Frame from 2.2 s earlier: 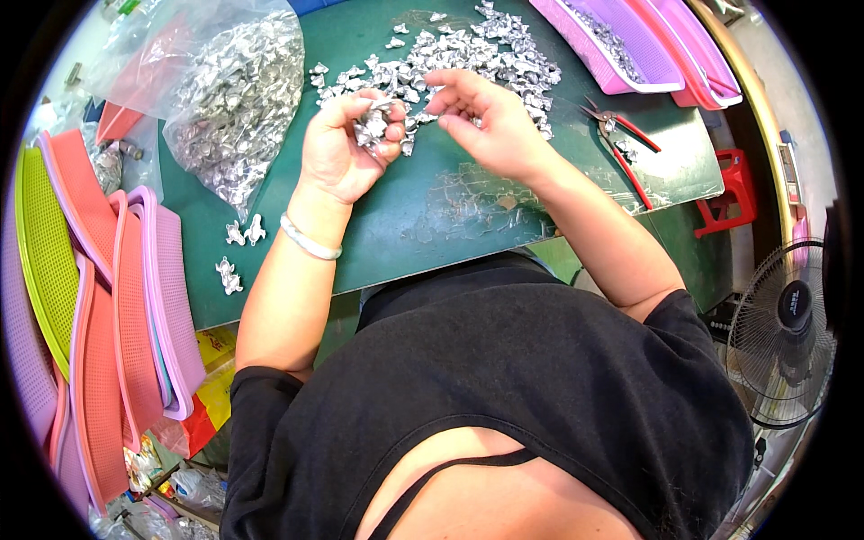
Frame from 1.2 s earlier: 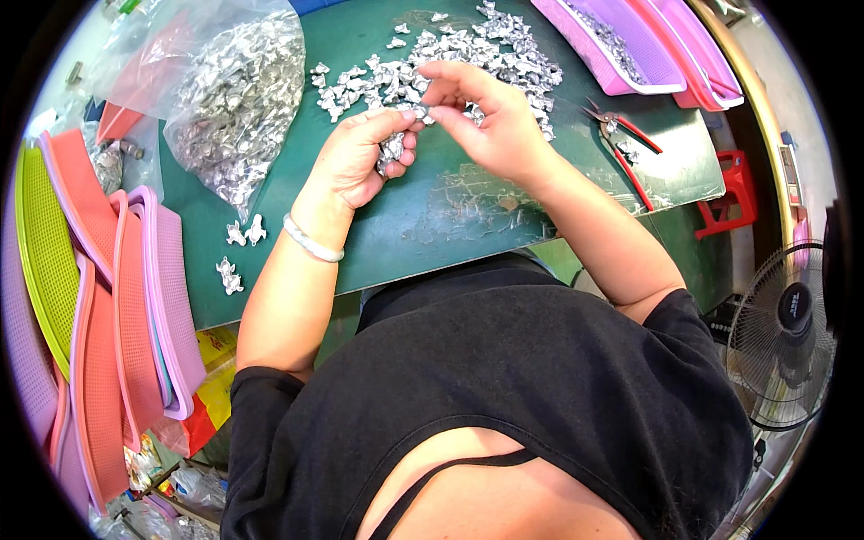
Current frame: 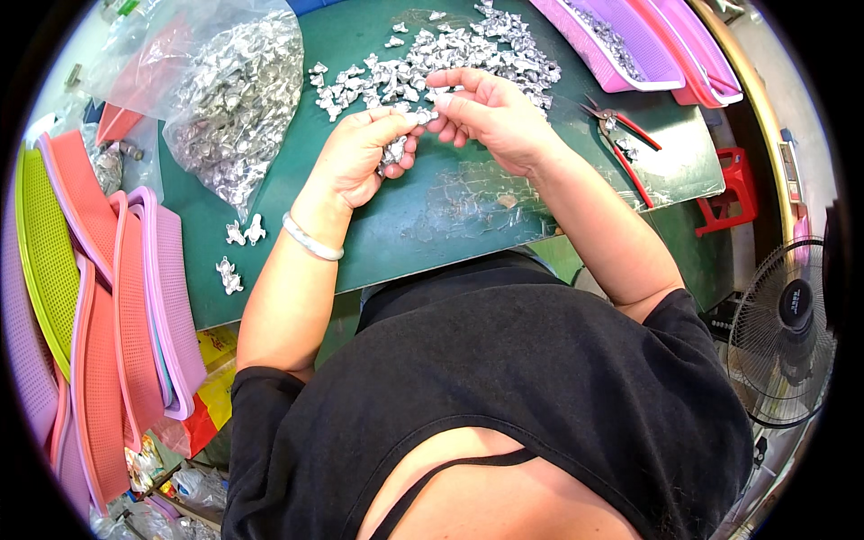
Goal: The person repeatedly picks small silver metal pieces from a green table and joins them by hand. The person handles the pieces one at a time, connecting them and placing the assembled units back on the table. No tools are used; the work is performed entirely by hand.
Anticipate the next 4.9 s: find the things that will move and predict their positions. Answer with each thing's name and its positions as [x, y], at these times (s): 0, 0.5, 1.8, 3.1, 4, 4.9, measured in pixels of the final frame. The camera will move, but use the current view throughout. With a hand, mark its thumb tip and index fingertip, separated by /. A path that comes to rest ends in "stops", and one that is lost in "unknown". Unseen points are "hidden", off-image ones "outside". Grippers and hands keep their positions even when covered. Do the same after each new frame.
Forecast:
handful of silver metal pieces: [391, 151] [394, 151] [382, 141] [390, 153] [392, 156] [348, 118]
left hand: [409, 115]/[417, 127] [407, 108]/[420, 128] [391, 100]/[401, 109] [404, 111]/[413, 128] [411, 114]/[422, 127] [345, 90]/[352, 84]
right hand: [438, 106]/[428, 86] [437, 118]/[429, 73] [443, 109]/[431, 58] [436, 116]/[428, 83] [443, 119]/[434, 65] [432, 122]/[404, 80]

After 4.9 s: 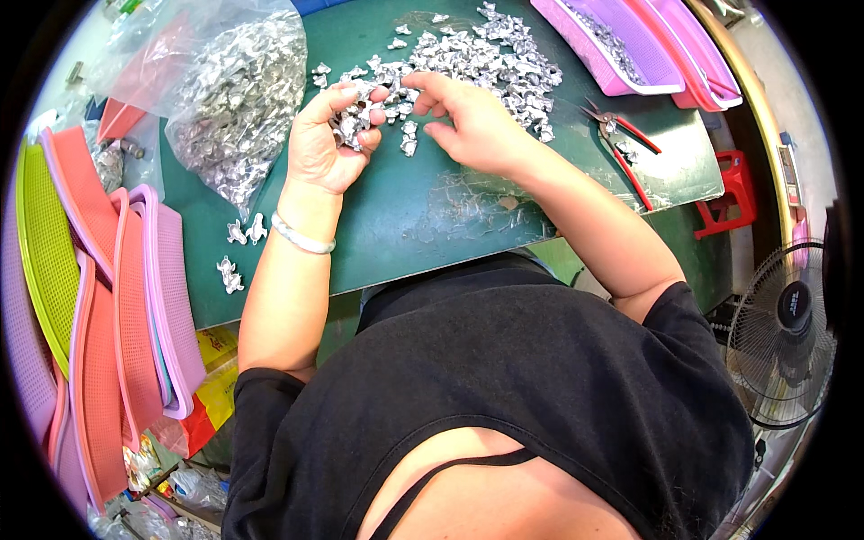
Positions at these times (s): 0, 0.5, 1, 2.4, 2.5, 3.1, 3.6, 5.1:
handful of silver metal pieces: [352, 119] [361, 121] [391, 150] [390, 154] [390, 154] [385, 150] [388, 153] [385, 147]
small silver metal piece: hidden [413, 100] [421, 112] [425, 123] [427, 123] [421, 117] [427, 120] hidden
left hand: [350, 90]/[356, 84] [355, 86]/[372, 88] [405, 110]/[409, 120] [410, 115]/[414, 131] [412, 117]/[415, 131] [402, 113]/[407, 128] [409, 117]/[413, 126] [403, 107]/[406, 121]
right hand: [435, 124]/[408, 81] [429, 120]/[407, 88] [437, 110]/[413, 67] [435, 112]/[419, 71] [434, 113]/[418, 72] [441, 112]/[429, 81] [441, 110]/[429, 81] [431, 112]/[422, 67]

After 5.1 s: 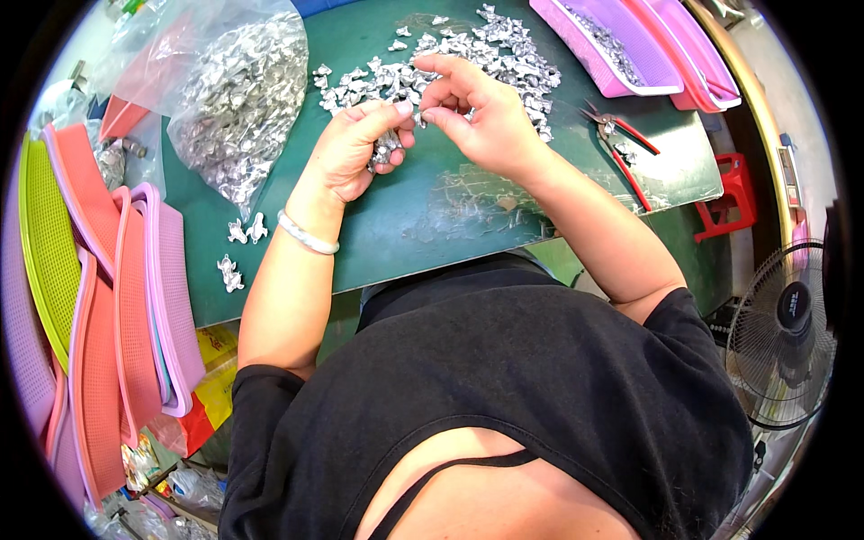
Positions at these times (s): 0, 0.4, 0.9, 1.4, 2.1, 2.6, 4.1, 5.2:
handful of silver metal pieces: [385, 147] [385, 147] [381, 145] [384, 149] [362, 109] [171, 1] hidden hidden
small silver metal piece: [419, 117] [419, 116] [413, 113] [419, 117] [396, 79] hidden hidden hidden
left hand: [402, 108]/[405, 122] [402, 112]/[407, 127] [398, 111]/[402, 123] [402, 116]/[408, 119] [380, 75]/[382, 74] outside [396, 160]/[401, 139] [438, 203]/[442, 199]
right hand: [431, 113]/[421, 68] [432, 106]/[425, 69] [433, 110]/[421, 78] [436, 113]/[425, 77] [441, 128]/[431, 101] [434, 147]/[417, 126] [467, 117]/[445, 96] [471, 192]/[450, 143]

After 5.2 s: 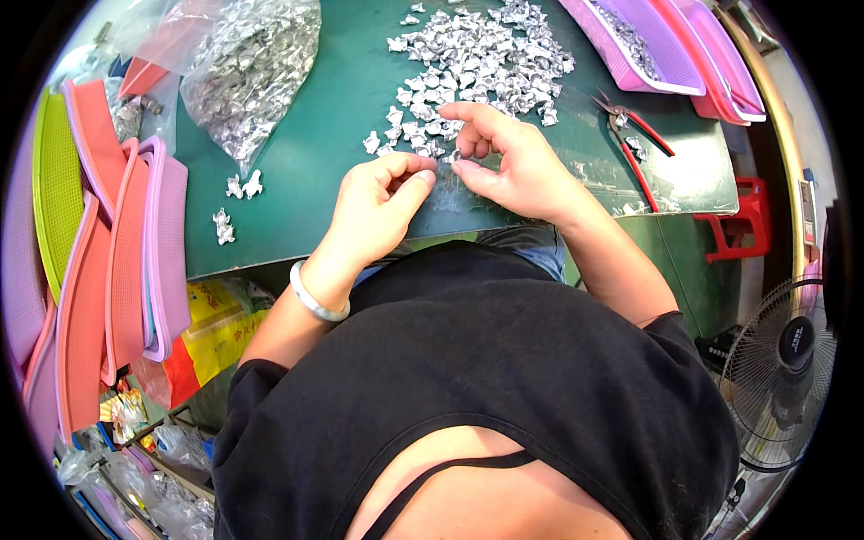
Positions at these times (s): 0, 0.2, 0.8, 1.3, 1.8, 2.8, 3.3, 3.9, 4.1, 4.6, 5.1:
small silver metal piece: [450, 159] [447, 166] [435, 166] [435, 169] [435, 170] hidden hidden hidden hidden hidden hidden
small silver metal piece: hidden hidden hidden hidden hidden [440, 157] [431, 172] [419, 165] [417, 165] [422, 170] [434, 187]
left hand: [428, 173]/[435, 171] [436, 168]/[444, 181] [415, 165]/[428, 183] [416, 168]/[428, 186] [416, 174]/[424, 178] [404, 171]/[411, 167] [412, 158]/[417, 174] [401, 156]/[407, 174] [399, 156]/[406, 175] [403, 160]/[407, 180] [419, 175]/[422, 197]
right hand: [465, 166]/[445, 114] [460, 175]/[438, 119] [458, 166]/[442, 121] [456, 167]/[442, 126] [459, 166]/[443, 124] [453, 156]/[435, 122] [444, 164]/[424, 124] [442, 163]/[420, 123] [437, 168]/[419, 128] [438, 164]/[420, 124] [443, 175]/[421, 139]

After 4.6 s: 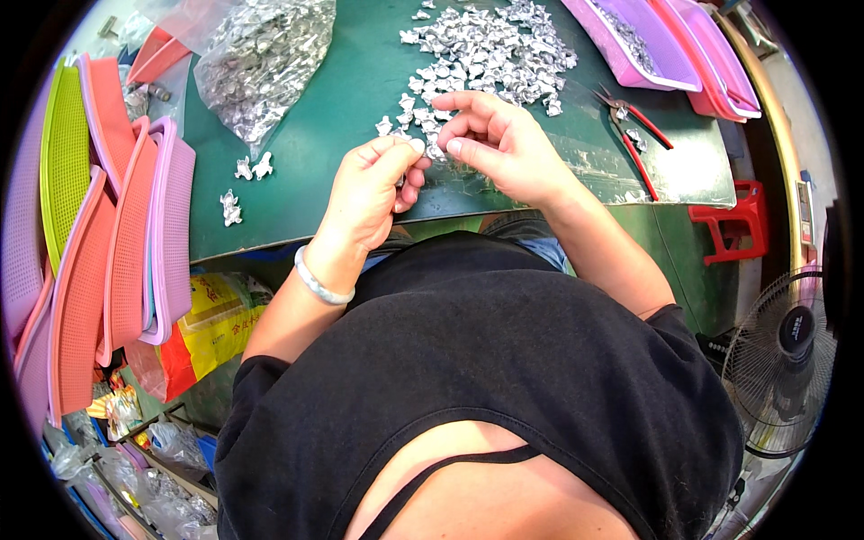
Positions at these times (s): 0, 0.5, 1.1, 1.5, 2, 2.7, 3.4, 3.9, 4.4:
small silver metal piece: [435, 151] [446, 167] [439, 165] [438, 165] [432, 157] [433, 158] [432, 158] [414, 150] [417, 153]
left hand: [416, 142]/[420, 161] [432, 155]/[434, 177] [426, 152]/[430, 171] [425, 151]/[432, 168] [416, 145]/[422, 163] [417, 149]/[423, 167] [414, 154]/[424, 154] [395, 148]/[404, 153] [399, 146]/[406, 156]
right hand: [451, 146]/[433, 107] [455, 156]/[434, 121] [457, 152]/[436, 114] [458, 152]/[436, 112] [452, 164]/[433, 118] [450, 167]/[433, 116] [448, 161]/[433, 109] [447, 145]/[434, 103] [433, 155]/[419, 111]

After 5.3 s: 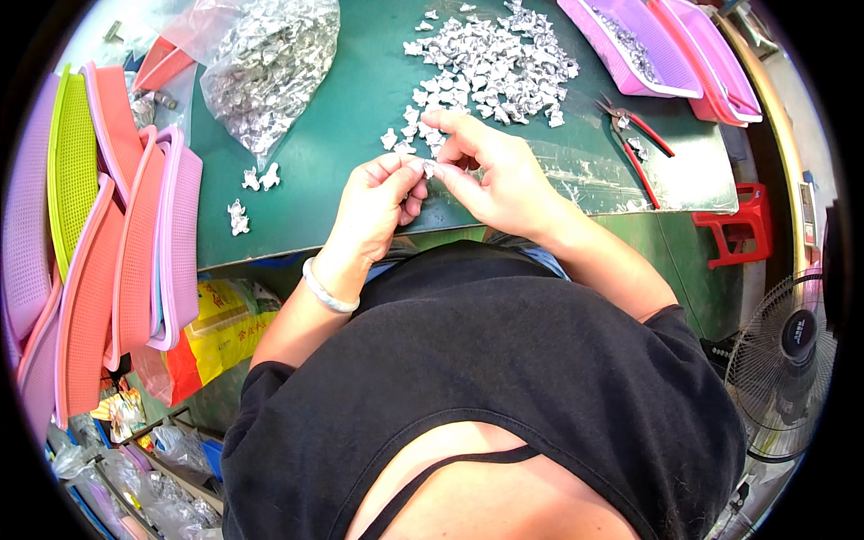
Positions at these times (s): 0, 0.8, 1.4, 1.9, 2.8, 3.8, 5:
small silver metal piece: hidden hidden hidden [469, 124] [440, 163] stops
right hand: [442, 171]/[430, 123] [432, 179]/[419, 128] [633, 43]/[643, 22] [472, 136]/[477, 100] [451, 173]/[433, 110] [456, 162]/[444, 115] [457, 161]/[444, 115]

